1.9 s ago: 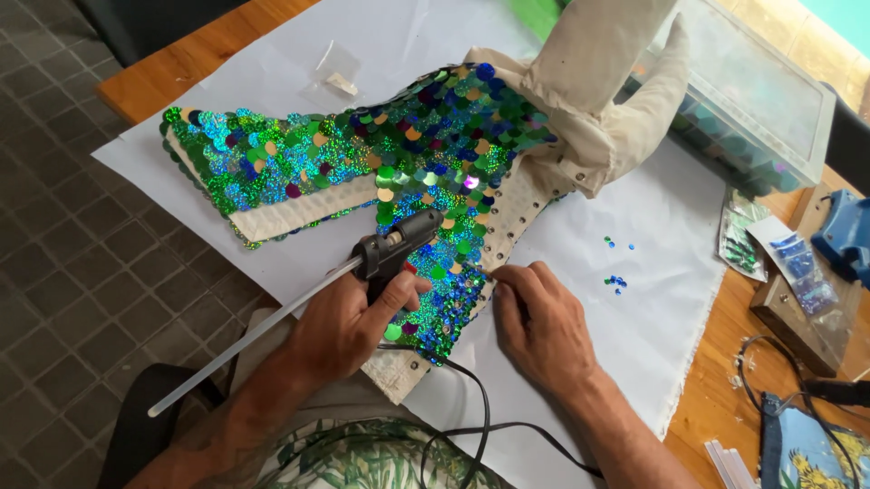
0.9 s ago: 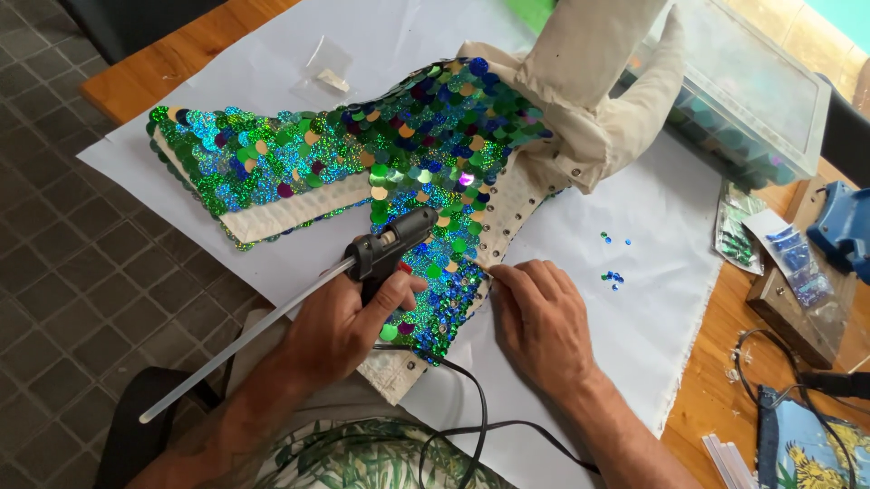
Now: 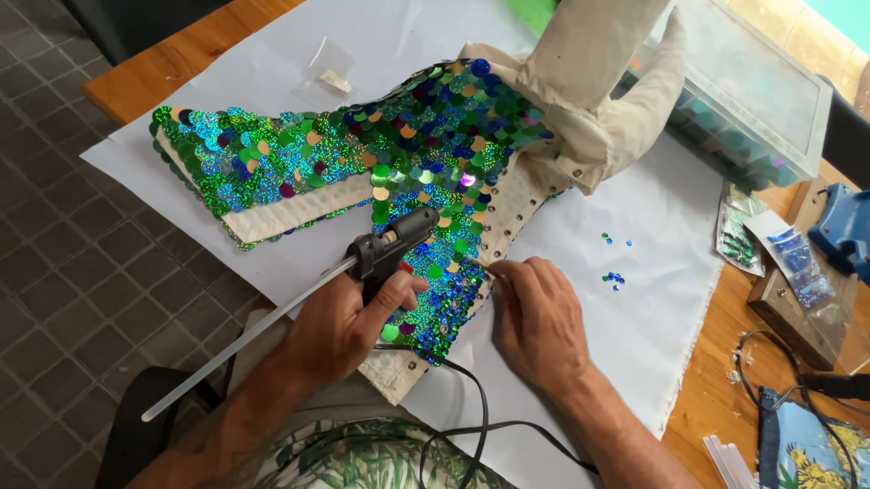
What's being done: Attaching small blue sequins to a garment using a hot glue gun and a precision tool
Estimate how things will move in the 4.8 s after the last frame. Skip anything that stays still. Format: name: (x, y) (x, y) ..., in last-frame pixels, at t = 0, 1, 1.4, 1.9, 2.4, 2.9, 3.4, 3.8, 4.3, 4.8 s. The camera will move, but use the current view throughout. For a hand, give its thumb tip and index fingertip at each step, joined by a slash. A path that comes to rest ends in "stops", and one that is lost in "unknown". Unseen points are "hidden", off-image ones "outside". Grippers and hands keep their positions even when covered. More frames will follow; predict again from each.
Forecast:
thin wooden pick tool: (491, 273) (502, 262) (491, 277) (475, 299) (464, 308) (458, 307) (461, 306) (474, 307) (462, 305) (464, 307)
left hand: (409, 276)/(411, 311) (408, 276)/(411, 313) (406, 278)/(412, 310) (401, 281)/(412, 305) (399, 278)/(418, 290) (400, 279)/(417, 295) (400, 278)/(420, 290) (399, 278)/(419, 293) (399, 278)/(412, 301) (399, 277)/(420, 288)
right hand: (495, 283)/(491, 268) (519, 266)/(506, 263) (695, 264)/(678, 252) (493, 309)/(486, 295) (473, 319)/(471, 304) (475, 324)/(468, 307) (478, 319)/(473, 308) (483, 311)/(476, 307) (477, 317)/(469, 301) (490, 315)/(474, 309)

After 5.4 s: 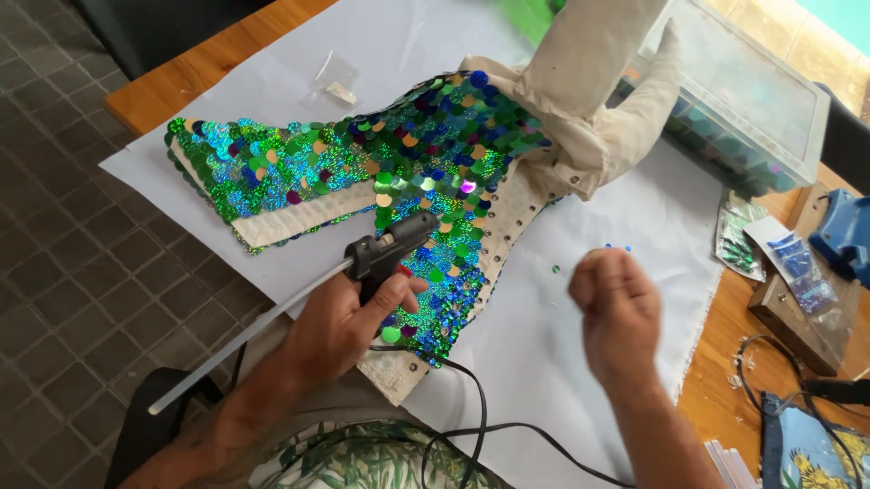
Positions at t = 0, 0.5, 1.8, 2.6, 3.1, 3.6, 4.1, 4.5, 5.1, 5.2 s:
black hot glue gun: (389, 249) (406, 273) (564, 252) (485, 271) (328, 413) (346, 385) (359, 371) (361, 366) (362, 354) (366, 350)
thin wooden pick tool: hidden hidden hidden (659, 257) (709, 261) (607, 299) (505, 336) (637, 315) (775, 340) (758, 332)
left hand: (404, 279)/(416, 307) (435, 313)/(447, 281) (595, 325)/(579, 270) (573, 348)/(541, 283) (311, 404)/(392, 445) (394, 401)/(402, 384) (396, 389)/(409, 364) (394, 382)/(409, 357) (391, 375)/(393, 366) (389, 371)/(396, 352)
right hand: (608, 253)/(587, 270) (775, 258)/(735, 284) unknown

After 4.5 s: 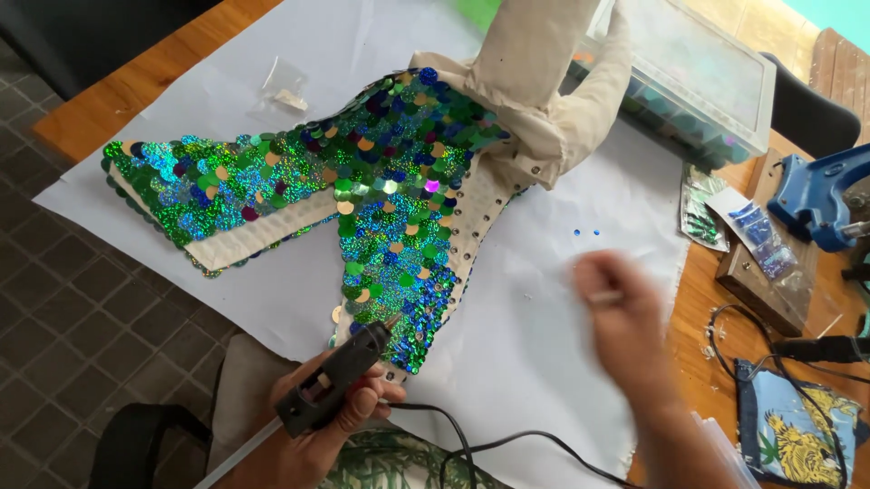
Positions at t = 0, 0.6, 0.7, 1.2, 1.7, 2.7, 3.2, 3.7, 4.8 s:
black hot glue gun: (333, 378) (333, 366) (336, 361) (388, 264) (387, 256) (437, 254) (435, 253) (440, 253) (395, 272)
thin wooden pick tool: (605, 296) (739, 306) (722, 300) (636, 271) (640, 287) (634, 278) (634, 278) (638, 277) (648, 236)
left hand: (368, 391)/(383, 363) (364, 384)/(367, 373) (360, 381)/(368, 359) (407, 287)/(391, 292) (410, 293)/(410, 293) (453, 270)/(394, 307) (451, 267)/(388, 296) (452, 271)/(400, 322) (400, 297)/(419, 258)
right hand: (582, 273)/(574, 281) (700, 292)/(722, 332) (706, 304)/(718, 296) (638, 291)/(631, 251) (630, 292)/(630, 283) (631, 281)/(626, 271) (632, 279)/(626, 272) (637, 279)/(631, 269) (647, 230)/(643, 231)

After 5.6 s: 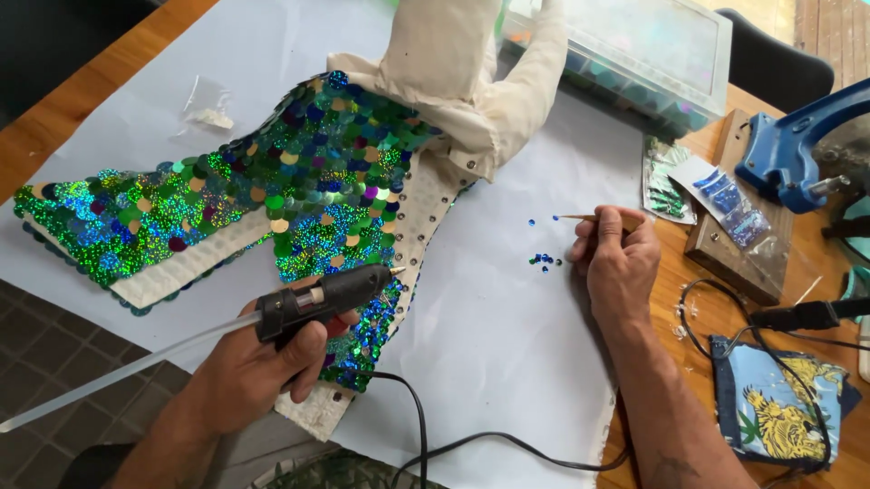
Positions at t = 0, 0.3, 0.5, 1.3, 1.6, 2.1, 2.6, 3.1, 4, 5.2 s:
black hot glue gun: (321, 303) (318, 306) (320, 308) (322, 309) (323, 308) (325, 307) (321, 311) (319, 311) (343, 310) (311, 318)
thin wooden pick tool: (600, 219) (597, 221) (599, 222) (592, 220) (593, 218) (581, 216) (570, 223) (586, 222) (487, 288) (574, 228)
left hand: (322, 330)/(353, 285) (320, 332)/(352, 285) (319, 334)/(351, 289) (319, 334)/(351, 284) (322, 333)/(351, 287) (322, 336)/(351, 290) (321, 338)/(353, 293) (319, 336)/(350, 295) (340, 340)/(361, 302) (309, 346)/(354, 327)
right hand: (604, 209)/(599, 215) (601, 209)/(595, 216) (603, 209)/(598, 216) (595, 208)/(589, 214) (600, 208)/(595, 215) (585, 209)/(580, 215) (574, 214)/(568, 217) (589, 212)/(585, 219) (495, 293)/(480, 280) (557, 225)/(568, 224)

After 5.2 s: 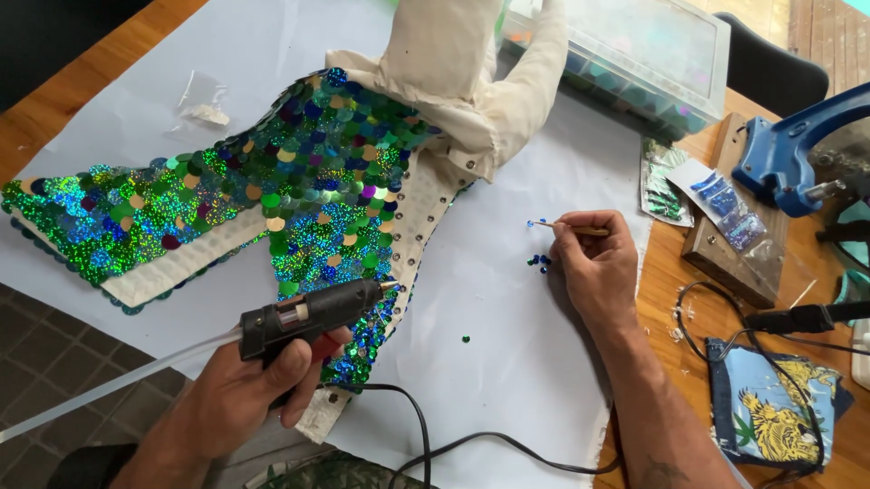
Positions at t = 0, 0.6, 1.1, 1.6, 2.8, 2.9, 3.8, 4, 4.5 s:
black hot glue gun: (309, 316) (295, 320) (288, 323) (292, 322) (289, 320) (303, 313) (354, 278) (359, 276) (338, 290)
thin wooden pick tool: (574, 228) (502, 260) (430, 272) (430, 271) (508, 333) (511, 331) (525, 322) (525, 321) (504, 297)
small blue sequin: (530, 223) (449, 254) (385, 274) (385, 274) hidden hidden hidden hidden hidden
small green sequin: (465, 338) (465, 338) hidden hidden (459, 336) (460, 334) (471, 326) (472, 325) (450, 296)
left hand: (307, 345)/(352, 325) (287, 350)/(332, 329) (275, 354)/(321, 316) (282, 352)/(325, 322) (284, 349)/(326, 330) (311, 337)/(334, 344) (367, 293)/(363, 300) (370, 293)/(371, 289) (348, 308)/(331, 321)
right hand: (557, 225)/(568, 225) (486, 262)/(501, 260) (418, 279)/(428, 273) (418, 277)/(426, 270) (499, 337)/(515, 338) (504, 332)/(522, 333) (516, 324)/(537, 322) (516, 324)/(537, 322) (495, 300)/(516, 299)

